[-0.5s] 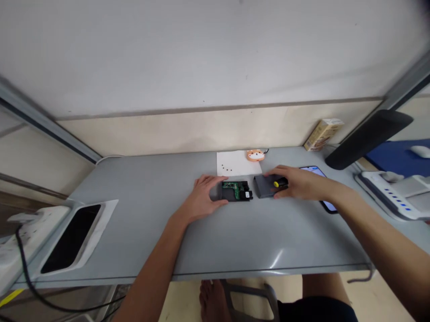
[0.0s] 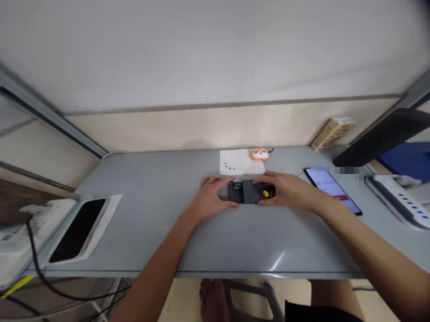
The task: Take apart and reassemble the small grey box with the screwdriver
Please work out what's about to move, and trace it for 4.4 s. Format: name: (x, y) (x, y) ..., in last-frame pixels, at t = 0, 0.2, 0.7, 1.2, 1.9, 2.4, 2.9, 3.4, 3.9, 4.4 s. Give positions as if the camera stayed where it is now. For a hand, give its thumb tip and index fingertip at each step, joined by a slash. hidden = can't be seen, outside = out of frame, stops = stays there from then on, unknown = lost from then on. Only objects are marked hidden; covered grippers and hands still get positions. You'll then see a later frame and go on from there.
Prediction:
black and yellow screwdriver: (270, 191) (258, 192) (262, 162) (259, 165) (266, 165) (264, 168) (255, 165) (275, 159) (285, 162) (284, 163)
grey metal box cover: (256, 191) (244, 191) (247, 190) (247, 187) (243, 180) (246, 181) (246, 181) (247, 180) (254, 181) (253, 182)
tiny black screw: (230, 168) (230, 168) (230, 168) (230, 168) (230, 168) (230, 168) (230, 168) (243, 165) hidden hidden
left hand: (237, 206)/(235, 180) (237, 208)/(233, 173) (239, 203)/(236, 186) (232, 183)/(234, 184) (225, 181)/(230, 175) (227, 185)/(233, 182) (226, 186)/(233, 182) (228, 184)/(235, 184) (251, 183)/(256, 181) (252, 183)/(258, 179)
right hand: (260, 202)/(252, 185) (249, 203)/(242, 187) (272, 151)/(262, 163) (266, 154)/(258, 164) (274, 154)/(269, 163) (273, 154)/(268, 164) (259, 155)/(252, 164) (289, 146)/(279, 157) (294, 145)/(289, 159) (291, 146)/(287, 160)

